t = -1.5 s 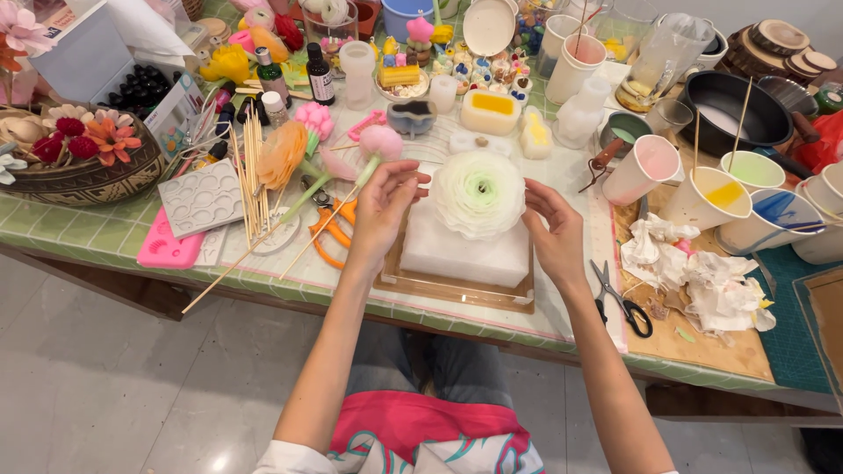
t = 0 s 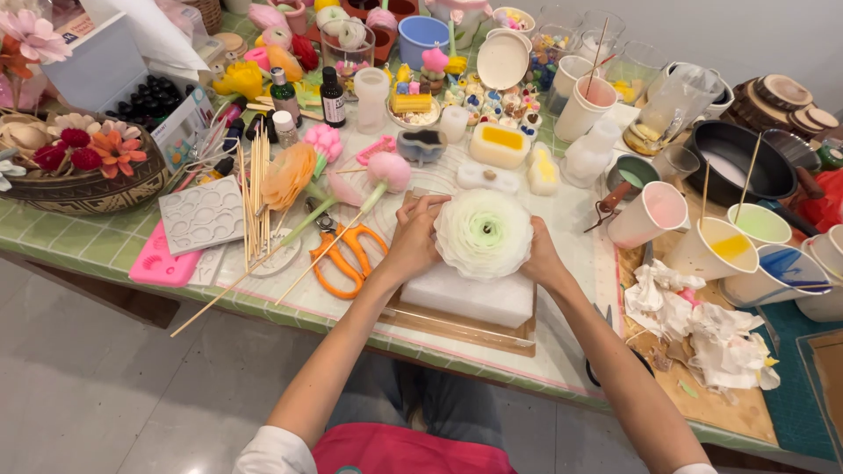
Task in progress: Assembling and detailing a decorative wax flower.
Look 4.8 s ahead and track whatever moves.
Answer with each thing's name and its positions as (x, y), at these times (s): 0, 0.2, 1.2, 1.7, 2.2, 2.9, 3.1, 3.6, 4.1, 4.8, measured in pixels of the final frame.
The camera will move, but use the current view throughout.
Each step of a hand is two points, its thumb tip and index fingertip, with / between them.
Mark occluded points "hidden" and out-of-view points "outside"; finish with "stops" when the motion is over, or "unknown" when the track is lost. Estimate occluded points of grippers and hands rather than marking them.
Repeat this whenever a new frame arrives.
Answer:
white wax flower with green stem: (483, 233) (484, 233) (485, 231) (485, 231) (602, 150) (674, 210) (683, 214) (693, 224) (699, 224) (704, 225)
short wooden stick: hidden hidden hidden hidden (538, 209) (608, 270) (614, 273) (613, 281) (627, 279) (632, 278)
left hand: (461, 251)/(464, 215) (461, 250)/(464, 214) (459, 251)/(465, 220) (458, 253)/(463, 216) (472, 259)/(471, 244) (604, 280)/(606, 282) (609, 281)/(614, 285) (614, 289)/(611, 291) (623, 286)/(610, 293) (625, 287)/(613, 297)
right hand: (488, 246)/(488, 230) (487, 246)/(487, 223) (487, 249)/(486, 231) (485, 249)/(485, 226) (571, 176)/(562, 168) (657, 235)/(625, 209) (650, 247)/(628, 211) (666, 246)/(642, 226) (678, 245)/(657, 230) (685, 246)/(665, 228)

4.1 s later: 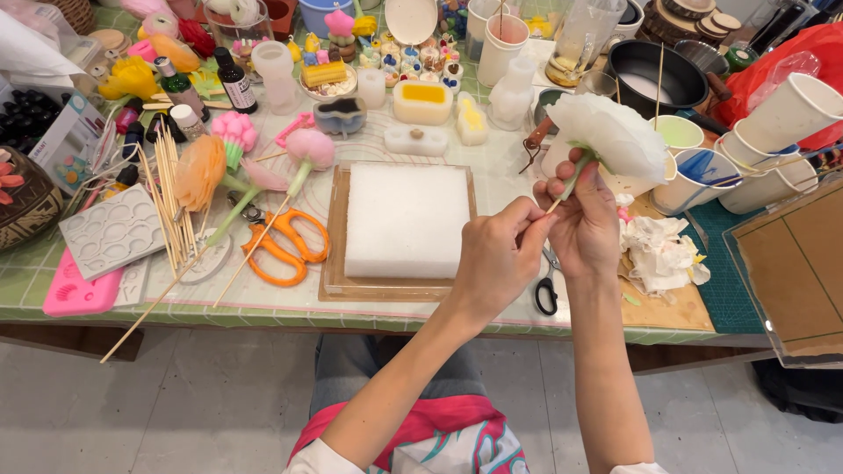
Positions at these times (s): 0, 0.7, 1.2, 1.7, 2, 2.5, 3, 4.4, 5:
white wax flower with green stem: (606, 140) (611, 139) (615, 140) (612, 146) (617, 149) (626, 144) (647, 165) (507, 172) (451, 144)
short wooden stick: (552, 208) (556, 207) (558, 207) (552, 210) (554, 209) (570, 214) hidden (497, 252) (497, 252)
black-handled scissors: (547, 286) (547, 286) (547, 286) (547, 286) (547, 286) (547, 286) (547, 286) (558, 295) (560, 273)
left hand: (550, 216)/(541, 226) (552, 216)/(544, 228) (554, 217)/(548, 231) (548, 217)/(545, 233) (552, 215)/(551, 228) (560, 232)/(552, 256) (520, 230)/(511, 224) (536, 195)/(529, 184) (476, 171)/(483, 162)
right hand: (596, 166)/(576, 155) (602, 165)/(582, 152) (606, 164)/(586, 149) (589, 170)/(571, 164) (588, 169)/(571, 166) (609, 162)/(591, 159) (634, 179)/(620, 180) (548, 320)/(586, 303) (566, 286)/(578, 274)

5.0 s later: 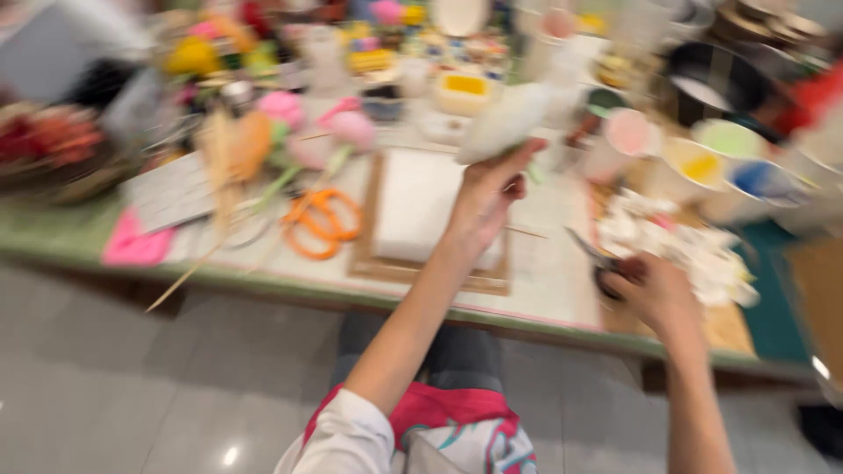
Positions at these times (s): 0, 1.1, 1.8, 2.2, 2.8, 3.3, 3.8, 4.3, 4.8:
white wax flower with green stem: (504, 125) (249, 171) (202, 152) (474, 179) (586, 221) (604, 226) (626, 243) (656, 210) (653, 195)
orange-handled shears: (319, 219) (304, 223) (372, 254) (522, 324) (696, 350) (712, 352) (702, 356) (773, 366) (758, 330)
black-handled scissors: (602, 267) (631, 286) stops
left hand: (527, 153)/(535, 146) (275, 189)/(285, 184) (235, 162)/(254, 153) (485, 202)/(484, 162) (582, 258)/(585, 256) (603, 259)/(603, 264) (622, 269)/(625, 252) (676, 231)/(681, 229) (668, 218)/(674, 228)
right hand: (607, 281)/(621, 271) (322, 231)/(326, 181) (370, 286)/(367, 250) (542, 291)/(474, 288) (674, 304)/(603, 299) (683, 307)/(609, 299) (672, 310)/(617, 316) (746, 328)/(672, 323) (643, 313)/(725, 293)

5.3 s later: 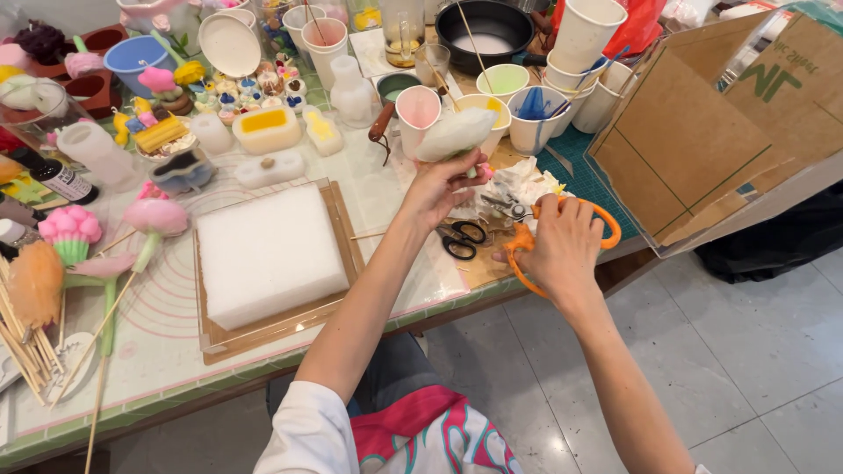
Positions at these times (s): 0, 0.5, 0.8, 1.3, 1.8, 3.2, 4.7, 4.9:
white wax flower with green stem: (454, 137) (343, 145) (264, 159) (217, 158) (228, 157) (330, 171) (442, 198) (438, 193)
short wooden stick: (367, 236) (367, 236) (360, 238) (357, 213) (316, 230) (369, 234) (418, 242) (412, 239)
orange-handled shears: (540, 234) (416, 220) (390, 218) stops
left hand: (474, 154)/(482, 158) (363, 170)/(358, 145) (288, 185)/(310, 184) (241, 177)/(265, 173) (255, 183)/(289, 176) (353, 202)/(365, 194) (421, 245)/(415, 244) (414, 243)/(411, 241)
right hand: (498, 258)/(543, 209) (415, 221)/(431, 201) (373, 231)/(371, 216) (370, 190)/(370, 189) (337, 245)/(325, 239) (385, 247)/(375, 245) (427, 220)/(424, 201) (424, 212)/(422, 205)

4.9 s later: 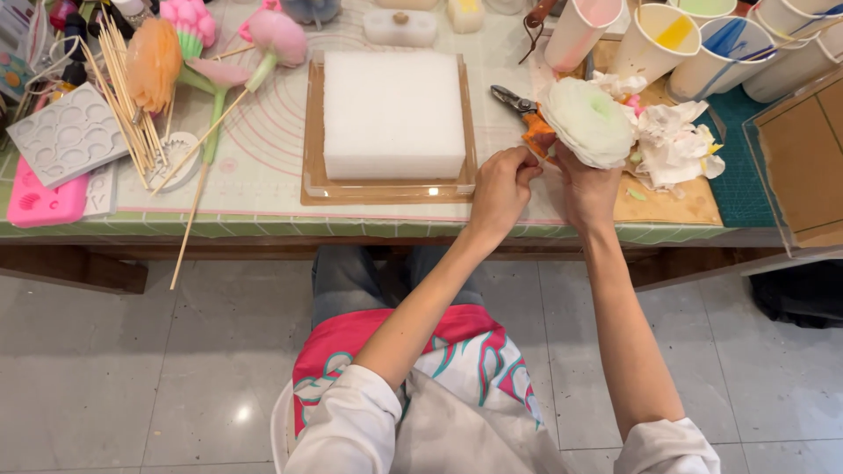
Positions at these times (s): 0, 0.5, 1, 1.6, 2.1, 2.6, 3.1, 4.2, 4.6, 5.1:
white wax flower with green stem: (587, 122) (574, 113) (578, 115) (571, 117) (573, 114) (575, 117) (573, 121) (568, 125) stops
right hand: (561, 138)/(561, 129) (548, 133)/(546, 122) (551, 133)/(548, 121) (546, 137)/(545, 128) (540, 146)/(543, 123) (555, 137)/(546, 126) (546, 139)/(544, 132) (542, 144)/(546, 130) stops

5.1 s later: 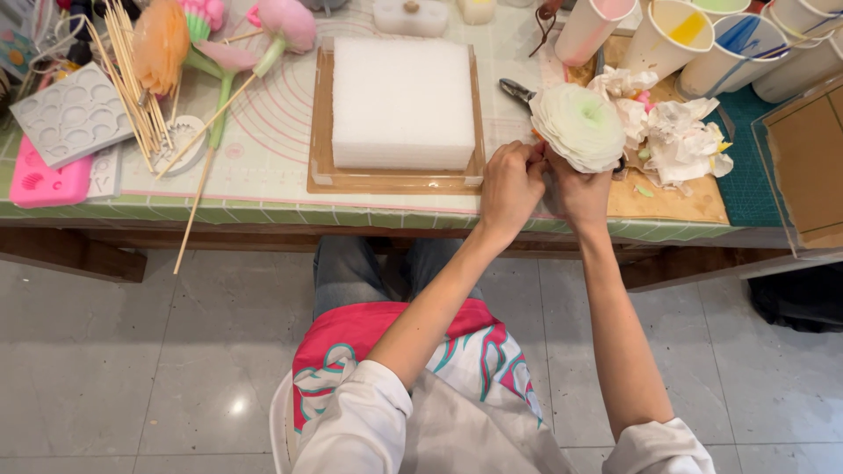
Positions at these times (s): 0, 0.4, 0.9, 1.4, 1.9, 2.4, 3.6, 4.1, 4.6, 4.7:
white wax flower with green stem: (578, 128) (638, 75) (705, 64) (690, 65) (688, 76) (654, 90) (581, 147) stops
short wooden stick: hidden (587, 136) (601, 135) (616, 134) hidden hidden hidden hidden hidden hidden
left hand: (538, 161)/(537, 158) (595, 139)/(585, 137) (619, 144)/(625, 143) (610, 143)/(625, 136) (626, 133)/(617, 121) (595, 128)/(593, 120) (586, 128)/(589, 99) stops
right hand: (549, 147)/(552, 136) (623, 113)/(595, 87) (647, 113)/(626, 87) (658, 104)/(621, 79) (651, 113)/(629, 101) (613, 117)/(614, 89) (551, 165)/(564, 137) (546, 165)/(568, 132) stops

